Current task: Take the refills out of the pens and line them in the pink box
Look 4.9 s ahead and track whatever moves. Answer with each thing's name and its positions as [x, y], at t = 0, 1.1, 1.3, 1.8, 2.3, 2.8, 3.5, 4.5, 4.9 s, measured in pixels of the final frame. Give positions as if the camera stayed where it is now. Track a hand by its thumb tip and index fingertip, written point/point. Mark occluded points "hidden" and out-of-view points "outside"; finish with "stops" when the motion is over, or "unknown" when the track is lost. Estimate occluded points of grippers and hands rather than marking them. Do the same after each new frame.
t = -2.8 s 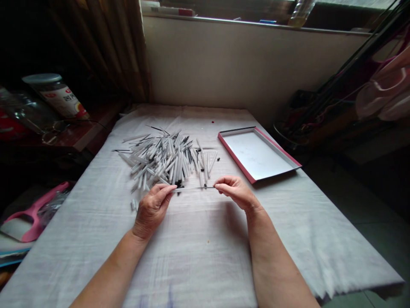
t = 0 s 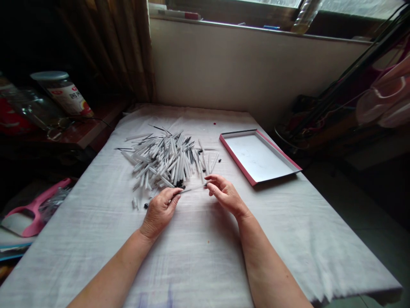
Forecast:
translucent pen barrel: [191, 189] [191, 191] [191, 190] [191, 190] [192, 191] [198, 184] [199, 182] [217, 185] [211, 189]
clear pen cap: hidden hidden hidden hidden hidden hidden [144, 192] [191, 193] [188, 195]
left hand: [179, 196]/[183, 191] [179, 197]/[184, 192] [179, 196]/[184, 192] [179, 197]/[184, 192] [178, 196]/[183, 191] [150, 184]/[149, 184] [150, 191]/[148, 192] [193, 197]/[189, 194] [193, 198]/[189, 195]
right hand: [207, 184]/[203, 182] [206, 187]/[204, 185] [206, 185]/[207, 190] [206, 188]/[205, 187] [206, 189]/[206, 189] [211, 183]/[209, 183] [213, 184]/[210, 180] [232, 183]/[227, 183] [228, 184]/[224, 186]

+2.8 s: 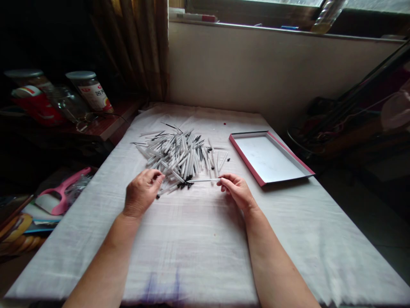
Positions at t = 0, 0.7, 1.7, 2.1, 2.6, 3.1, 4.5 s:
translucent pen barrel: [207, 180] [208, 178] [226, 182] [219, 185] [213, 189] [209, 193] [208, 185]
clear pen cap: hidden [157, 183] [200, 187] [197, 189] [195, 191] [197, 193] [196, 184]
left hand: [163, 176]/[161, 176] [163, 182]/[160, 183] [201, 191]/[198, 189] [202, 192]/[198, 189] [200, 193]/[196, 191] [201, 196]/[200, 193] [201, 191]/[197, 184]
right hand: [220, 179]/[218, 179] [222, 180]/[219, 177] [240, 181]/[236, 180] [237, 182]/[233, 183] [230, 185]/[225, 185] [221, 193]/[217, 193] [221, 188]/[217, 188]

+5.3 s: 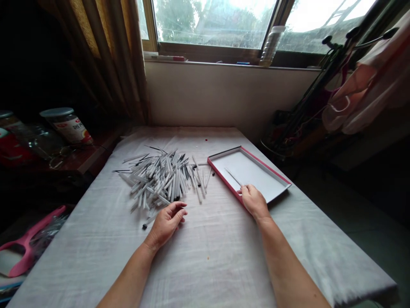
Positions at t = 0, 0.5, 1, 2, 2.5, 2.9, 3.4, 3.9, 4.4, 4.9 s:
translucent pen barrel: [235, 179] [224, 171] [220, 175] hidden hidden hidden hidden hidden hidden hidden
clear pen cap: [228, 172] [218, 167] hidden hidden hidden hidden hidden hidden hidden hidden
translucent pen barrel: hidden hidden hidden [199, 196] [182, 197] [178, 197] [180, 197] [186, 201] [183, 198] [182, 198]
thin black ink refill: hidden hidden hidden hidden [200, 164] [194, 166] [196, 166] [210, 182] hidden hidden
left hand: [188, 210]/[186, 206] [187, 211]/[187, 207] [188, 212]/[188, 208] [183, 208]/[184, 202] [176, 204]/[176, 200] [174, 203]/[175, 197] [175, 203]/[176, 198] [182, 208]/[183, 201] [179, 207]/[180, 201] [178, 206]/[180, 199]
right hand: [243, 186]/[238, 192] [230, 175]/[229, 177] [222, 176]/[220, 177] [206, 192]/[204, 192] [198, 180]/[193, 177] [197, 171]/[193, 173] [199, 171]/[198, 171] [201, 185]/[204, 186] [201, 186]/[195, 179] [202, 186]/[199, 185]

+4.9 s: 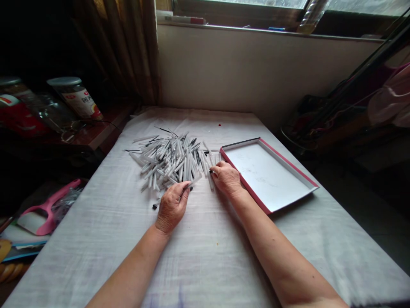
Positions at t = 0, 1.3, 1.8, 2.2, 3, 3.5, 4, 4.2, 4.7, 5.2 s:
translucent pen barrel: [192, 183] [202, 189] [202, 190] [204, 193] [203, 192] [203, 190] stops
small black pen plug: [211, 172] [215, 186] [214, 187] [215, 192] [214, 191] hidden hidden hidden hidden hidden
left hand: [188, 190]/[191, 183] [193, 195]/[197, 188] [195, 196]/[199, 189] [195, 197]/[199, 190] [196, 196]/[199, 191] [194, 194]/[189, 195] [193, 193]/[189, 192] [190, 190]/[188, 202] [191, 192]/[190, 197] [186, 196]/[182, 195]
right hand: [213, 172]/[210, 171] [216, 188]/[213, 185] [215, 189]/[212, 187] [215, 187]/[215, 199] [214, 192]/[212, 190] [222, 184]/[222, 191] [223, 183]/[222, 189] [223, 183]/[222, 189] [221, 184]/[220, 190] [218, 188]/[218, 189]

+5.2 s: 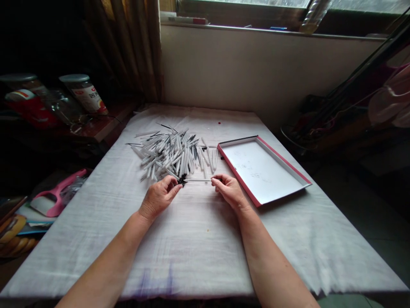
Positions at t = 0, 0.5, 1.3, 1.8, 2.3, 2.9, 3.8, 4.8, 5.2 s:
translucent pen barrel: [199, 181] [199, 180] [203, 182] [206, 179] [206, 179] [204, 179] [198, 184] [193, 188] [191, 188]
clear pen cap: hidden hidden hidden hidden [167, 188] [169, 183] [174, 182] [182, 185] [181, 187]
left hand: [180, 186]/[177, 186] [152, 196]/[153, 195] [188, 187]/[187, 184] [184, 192]/[186, 189] [162, 184]/[162, 183] [169, 186]/[171, 183] [176, 180]/[175, 178] [181, 184]/[181, 183] [181, 185]/[180, 185]
right hand: [210, 179]/[211, 181] [212, 179]/[213, 180] [216, 178]/[214, 179] [219, 176]/[219, 178] [220, 176]/[218, 177] [217, 178]/[216, 179] [210, 182]/[207, 183] [203, 192]/[198, 190] [199, 190]/[194, 190]

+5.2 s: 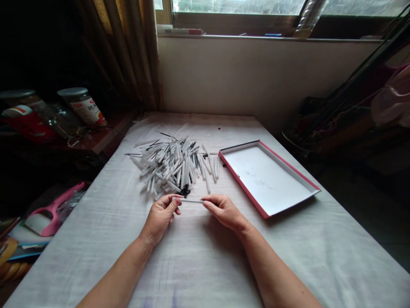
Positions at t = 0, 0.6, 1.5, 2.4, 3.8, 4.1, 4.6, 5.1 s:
translucent pen barrel: [193, 201] [239, 154] [232, 166] hidden hidden hidden hidden hidden
clear pen cap: [183, 200] [232, 148] hidden hidden hidden hidden hidden hidden
translucent pen barrel: [208, 184] [208, 184] [208, 184] [202, 187] [182, 193] [183, 194] [184, 193] [172, 192]
left hand: [183, 199]/[182, 198] [181, 194]/[181, 190] [180, 195]/[181, 194] [182, 201]/[184, 194] [178, 198]/[180, 193] [178, 198]/[181, 193] [179, 199]/[181, 193] [173, 195]/[173, 190]
right hand: [202, 203]/[196, 203] [243, 160]/[240, 163] [237, 166]/[234, 167] [211, 195]/[211, 197] [234, 173]/[230, 174] [236, 172]/[232, 175] [203, 186]/[199, 182] [188, 194]/[188, 189]

